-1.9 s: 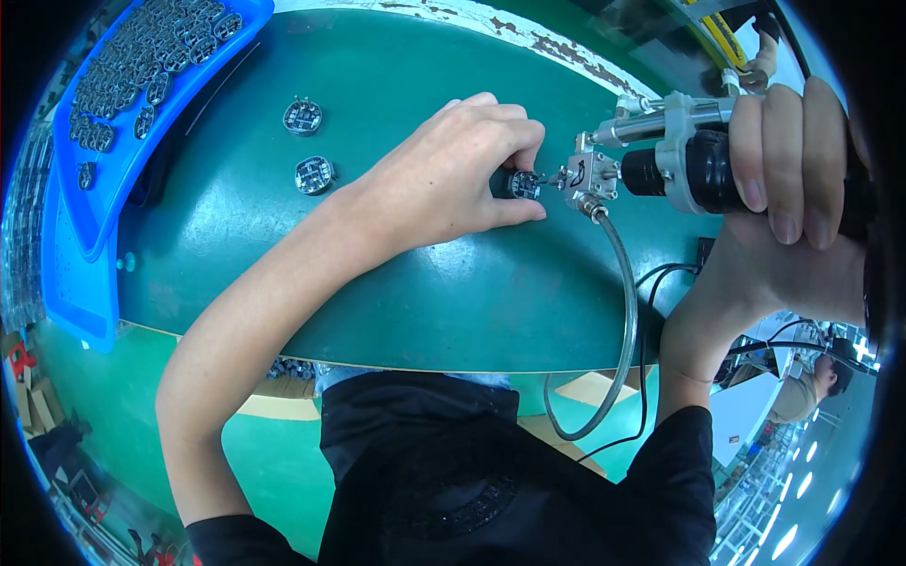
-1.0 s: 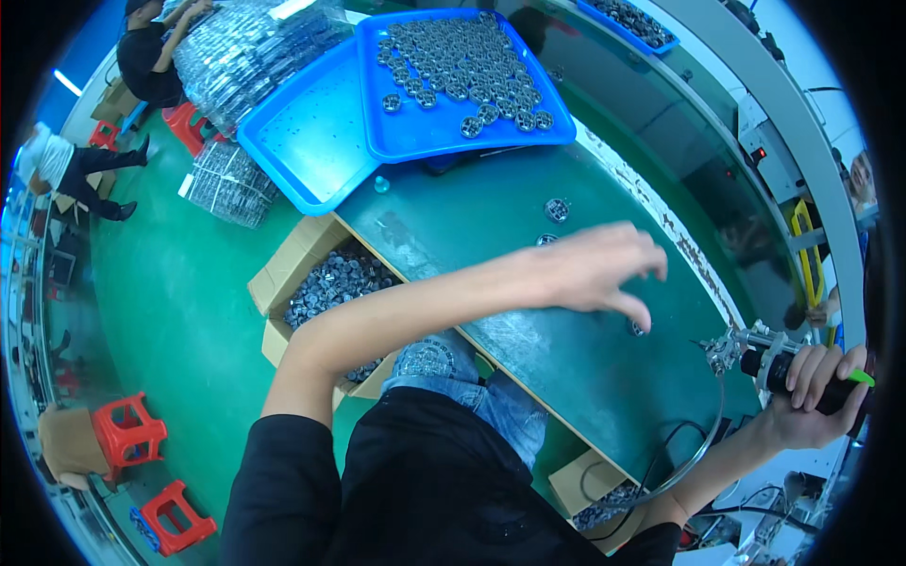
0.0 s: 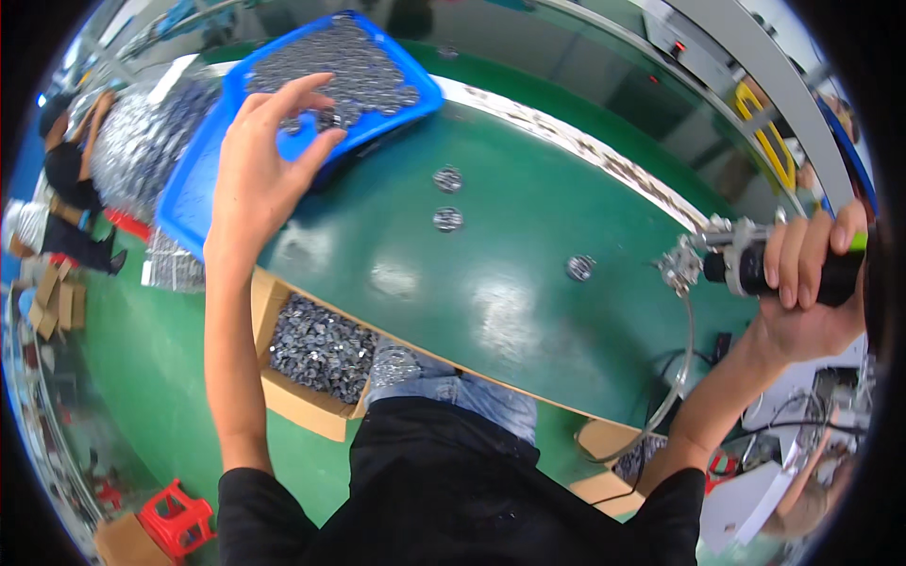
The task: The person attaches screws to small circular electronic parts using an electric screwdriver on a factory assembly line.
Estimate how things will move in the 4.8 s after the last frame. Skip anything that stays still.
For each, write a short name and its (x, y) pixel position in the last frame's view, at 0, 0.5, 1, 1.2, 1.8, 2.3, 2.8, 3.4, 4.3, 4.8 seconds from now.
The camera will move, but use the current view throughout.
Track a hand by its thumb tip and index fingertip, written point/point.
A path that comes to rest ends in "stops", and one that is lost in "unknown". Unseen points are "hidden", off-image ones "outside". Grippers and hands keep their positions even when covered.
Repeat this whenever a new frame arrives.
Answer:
black electric screwdriver with screw feeder: (762, 269) (741, 259) (708, 236) (707, 233) (689, 214) (738, 255) (690, 228) (698, 234) (774, 257) (774, 257)
small round electronic part: (327, 119) (596, 247) (597, 257) (596, 257) (598, 258) (585, 249) (586, 249) (588, 251) hidden hidden
left hand: (336, 138)/(334, 78) (585, 261)/(607, 232) (583, 268)/(592, 242) (583, 269)/(590, 242) (584, 269)/(590, 242) (584, 268)/(575, 234) (584, 268)/(573, 234) (585, 268)/(575, 235) (526, 250)/(518, 166) (573, 284)/(565, 270)

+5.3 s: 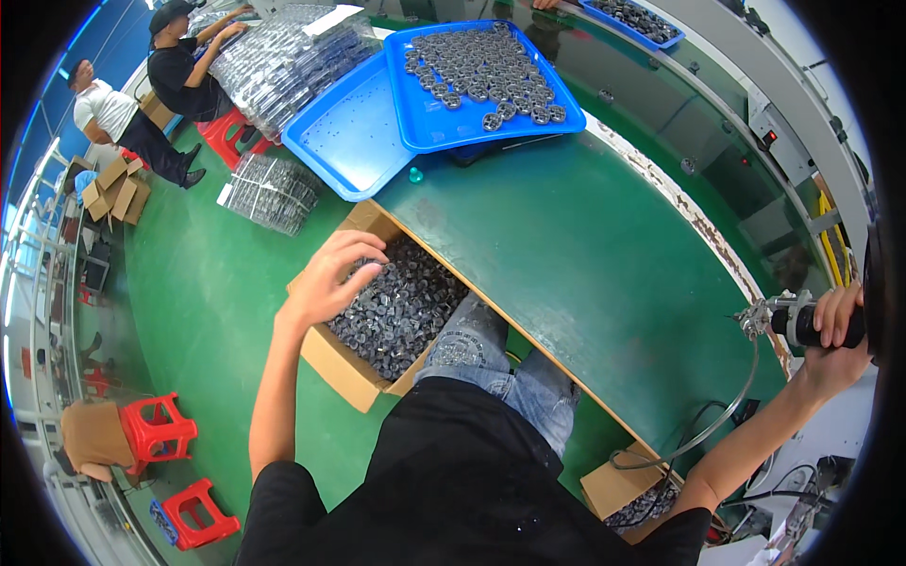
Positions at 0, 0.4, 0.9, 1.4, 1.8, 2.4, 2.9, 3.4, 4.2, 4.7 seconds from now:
black electric screwdriver with screw feeder: (807, 324) (816, 320) (812, 310) (778, 294) (755, 281) (749, 264) (765, 285) (756, 278) (772, 272) (806, 314)
small round electronic part: hidden (716, 180) (704, 187) (683, 294) (679, 296) (677, 298) (674, 284) (673, 287) (670, 285) (452, 277)
left hand: (381, 267)/(382, 260) (619, 225)/(624, 217) (699, 198)/(689, 176) (655, 303)/(670, 291) (653, 304)/(667, 293) (656, 304)/(667, 289) (661, 300)/(665, 273) (662, 301)/(666, 275) (663, 300)/(669, 276) (464, 293)/(468, 263)

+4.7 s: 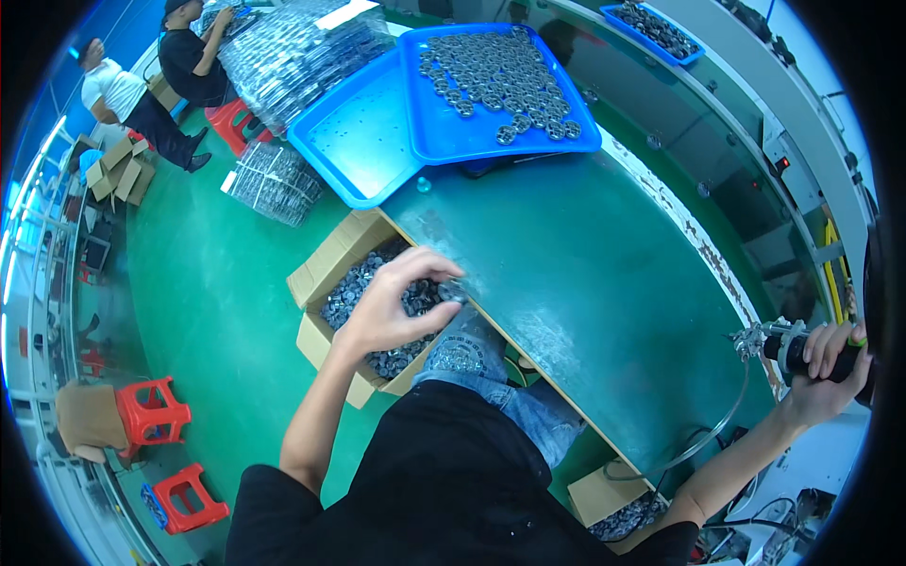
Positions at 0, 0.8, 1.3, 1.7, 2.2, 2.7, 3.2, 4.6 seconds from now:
black electric screwdriver with screw feeder: (801, 352) (805, 342) (832, 342) (861, 372) hidden hidden hidden (773, 349)
blue tray filled with round parts: (493, 89) (500, 90) (471, 90) (657, 129) (787, 296) (795, 326) (809, 328) (809, 328)
small round electronic part: (450, 291) (566, 215) stops
left hand: (461, 307)/(468, 278) (447, 103)/(432, 113) (400, 99)/(386, 100) (587, 87)/(582, 87) (769, 238)/(765, 240) (801, 273)/(801, 251) (766, 278)/(779, 241) (669, 326)/(681, 314)
right hand: (862, 348)/(850, 335) (849, 316)/(839, 312) (854, 299)/(843, 292) unknown

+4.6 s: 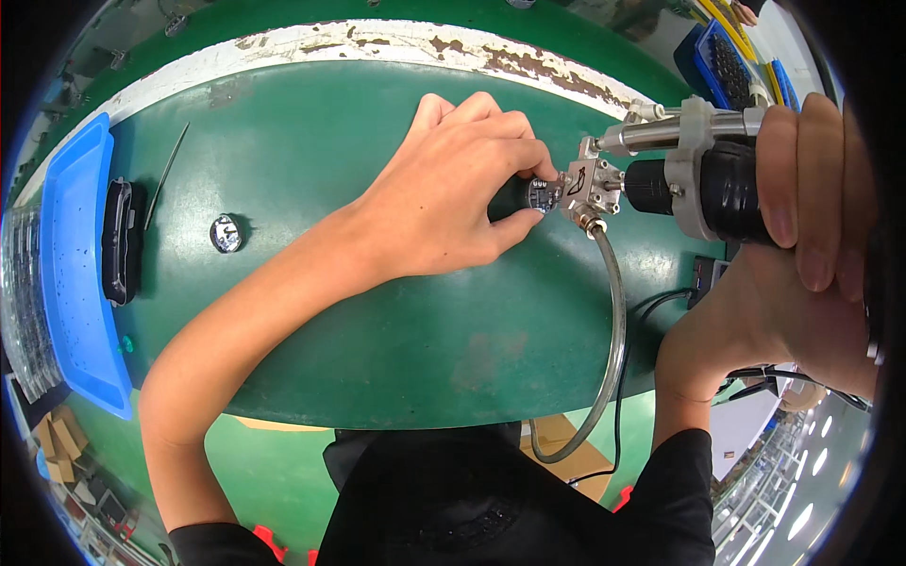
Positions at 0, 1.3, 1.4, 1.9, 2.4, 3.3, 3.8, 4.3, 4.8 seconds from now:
black electric screwdriver with screw feeder: (733, 191) (789, 247) (767, 227) (729, 205) (814, 257) (736, 189) (730, 177) (785, 243) (749, 209)
small round electronic part: (542, 194) (519, 189) (531, 190) (527, 190) (487, 287) stops
left hand: (518, 213)/(525, 184) (522, 209)/(520, 175) (523, 209)/(519, 175) (522, 207)/(517, 171) (531, 75)/(484, 11) (527, 206)/(535, 171) stops

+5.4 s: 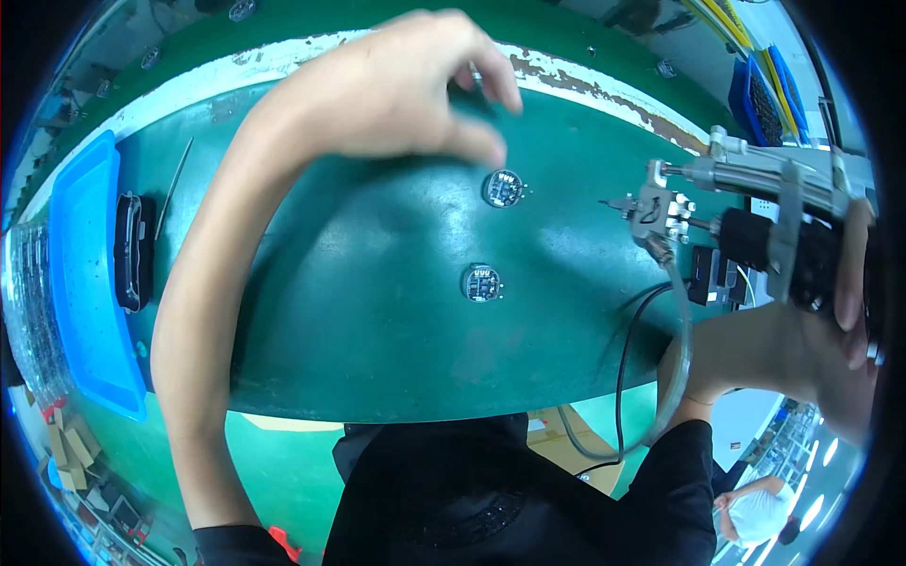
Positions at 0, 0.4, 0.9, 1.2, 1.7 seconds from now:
black electric screwdriver with screw feeder: (810, 255) (783, 217) (736, 204) (725, 186) (709, 161)
small round electronic part: hidden (525, 6) (535, 183) stops
left hand: (489, 132)/(490, 91) (548, 30)/(514, 1) (517, 206)/(523, 170) (520, 206)/(519, 168) (526, 207)/(524, 164)

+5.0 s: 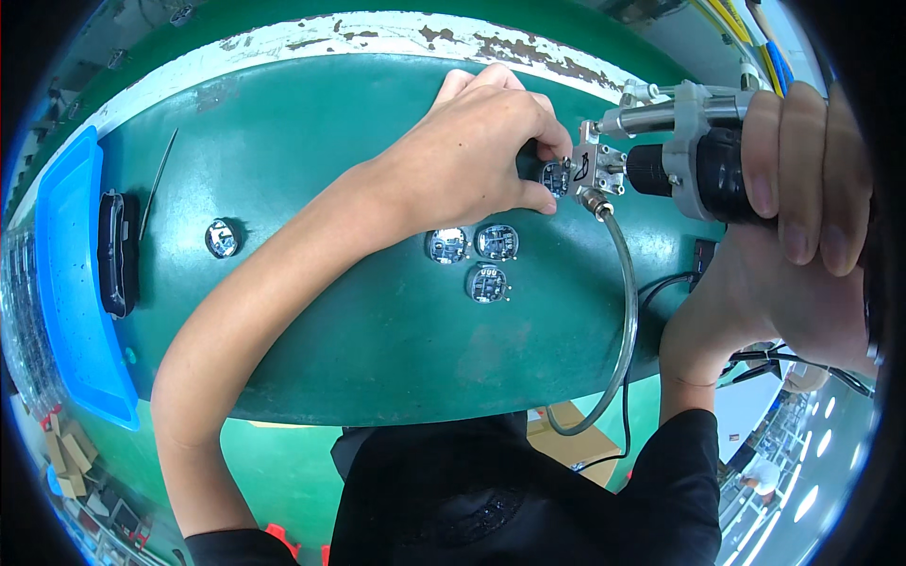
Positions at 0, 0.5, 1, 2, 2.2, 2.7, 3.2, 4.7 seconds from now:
black electric screwdriver with screw feeder: (722, 173) (765, 230) (743, 204) (820, 280) (804, 242) (791, 230) (729, 186) (737, 196)
small round electronic part: (556, 177) (544, 173) (547, 174) (522, 188) (495, 199) stops
small round electronic part: hidden hidden hidden hidden outside (566, 151) (557, 183) (556, 175)
left hand: (534, 201)/(544, 157) (530, 200)/(545, 164) (534, 199)/(548, 164) (518, 178)/(550, 145) (565, 20)/outside (563, 165)/(570, 131) (538, 206)/(543, 164) (543, 197)/(542, 157)
right hand: (854, 233)/(846, 256) (861, 259)/(847, 250) unknown

